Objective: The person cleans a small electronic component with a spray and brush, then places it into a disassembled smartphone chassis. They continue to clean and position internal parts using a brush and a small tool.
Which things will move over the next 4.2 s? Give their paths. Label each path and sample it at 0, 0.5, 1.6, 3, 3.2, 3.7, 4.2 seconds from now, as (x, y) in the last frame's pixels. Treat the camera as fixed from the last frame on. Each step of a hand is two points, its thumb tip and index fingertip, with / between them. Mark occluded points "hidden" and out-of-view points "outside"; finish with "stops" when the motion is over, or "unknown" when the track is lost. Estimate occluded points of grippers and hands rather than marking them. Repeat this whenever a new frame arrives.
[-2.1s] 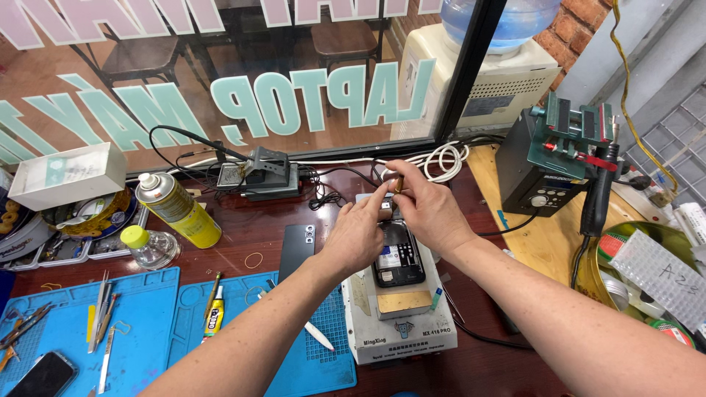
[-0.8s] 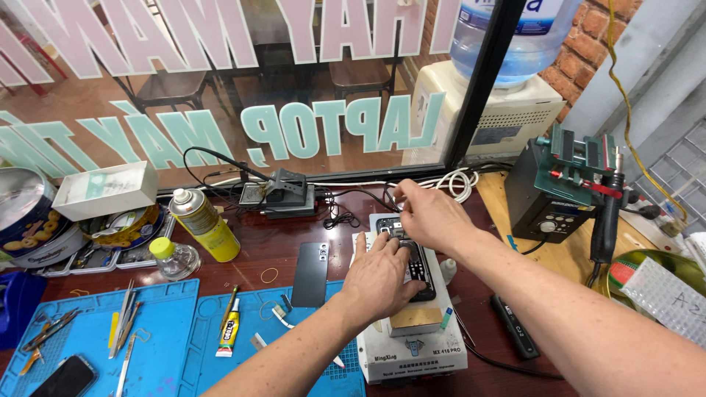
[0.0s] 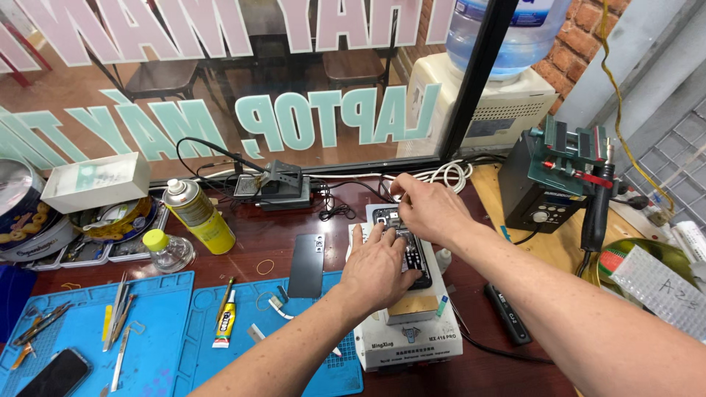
small brass precision screwdriver: (402, 198) (413, 200) (437, 212) (424, 221) stops
left hand: (418, 276)/(398, 246) (352, 242)/(353, 241) (353, 230)/(346, 220) (377, 232)/(376, 227) (377, 232)/(377, 228) (378, 232)/(380, 230) (380, 232)/(382, 231)
right hand: (401, 200)/(396, 190) (407, 207)/(401, 189) (430, 208)/(435, 188) (419, 221)/(421, 197) stops

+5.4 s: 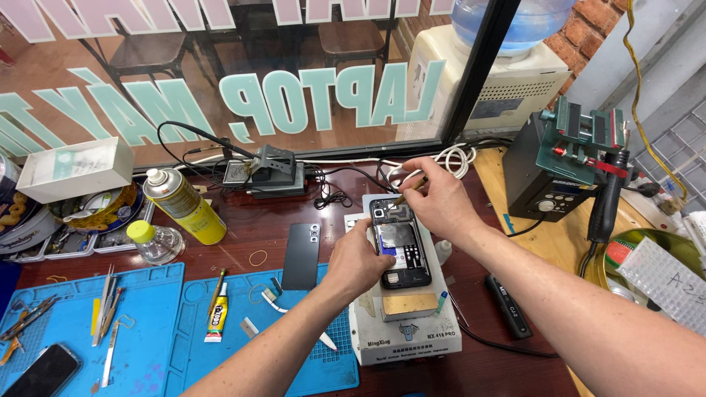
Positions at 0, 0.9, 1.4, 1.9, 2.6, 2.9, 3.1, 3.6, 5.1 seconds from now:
small brass precision screwdriver: (417, 187) (385, 183) (395, 187) (395, 187) (399, 190) (416, 193) (435, 208) (445, 218) (445, 206)
left hand: (390, 262)/(374, 224) (392, 262)/(375, 223) (393, 268)/(371, 213) (391, 267)/(369, 212) (346, 234)/(345, 218) (349, 238)/(349, 233) (354, 240)/(356, 235) (346, 229)/(344, 225) (396, 211)/(398, 210)
right hand: (409, 191)/(405, 169) (386, 189)/(381, 174) (393, 190)/(394, 173) (389, 189)/(391, 172) (390, 191)/(387, 160) (412, 190)/(436, 154) (432, 202)/(459, 173) (440, 210)/(468, 176) (446, 200)/(467, 172)

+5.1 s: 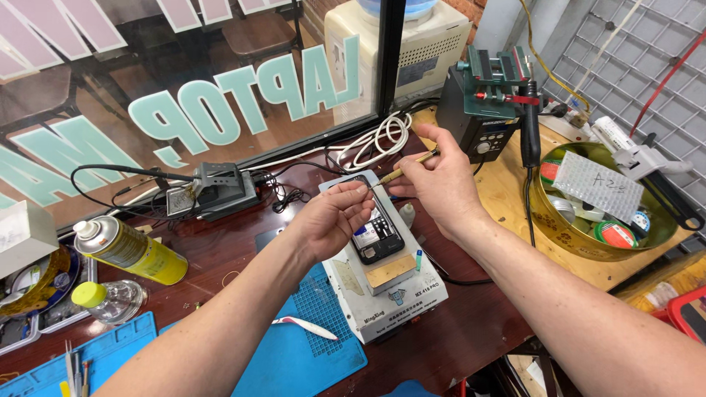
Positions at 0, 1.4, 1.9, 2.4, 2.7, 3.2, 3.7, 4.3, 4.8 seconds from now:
small brass precision screwdriver: (405, 168) (379, 136) (371, 140) (368, 144) (368, 144) (367, 144) (369, 142) (366, 147) (396, 153)
left hand: (361, 187)/(362, 186) (348, 167)/(351, 156) (341, 185)/(366, 142) (351, 185)/(359, 161) (359, 193)/(359, 175) (358, 193)/(358, 175) (360, 194)/(358, 174) (360, 195)/(360, 175) (311, 184)/(309, 185)
right hand: (404, 161)/(415, 130) (373, 133)/(379, 106) (368, 143)/(362, 123) (360, 149)/(361, 131) (364, 150)/(360, 131) (365, 152)/(357, 126) (363, 145)/(350, 120) (364, 151)/(352, 123) (385, 147)/(402, 136)

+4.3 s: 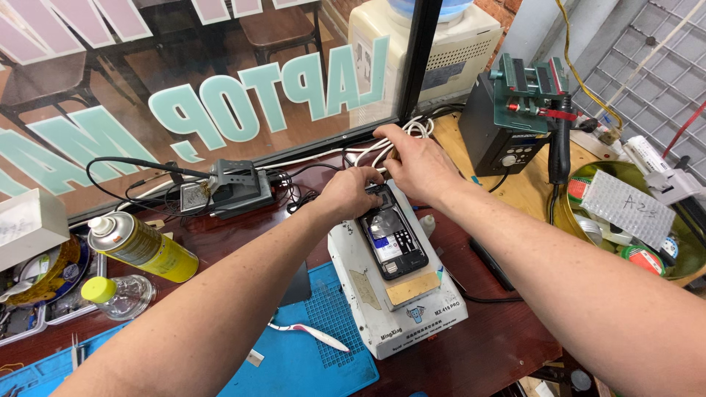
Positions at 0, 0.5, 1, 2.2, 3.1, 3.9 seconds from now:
small brass precision screwdriver: (392, 157) (423, 165) (419, 201) (429, 179) (429, 167) (420, 167)
left hand: (380, 205)/(380, 183) (329, 190)/(327, 191) (344, 236)/(343, 232) (374, 197)/(371, 187) (373, 190)/(376, 189) (373, 191)/(376, 188)
right hand: (389, 161)/(379, 131) (413, 159)/(429, 147) (420, 193)/(424, 186) (427, 175)/(449, 154) (426, 165)/(450, 135) (416, 163)/(436, 136)

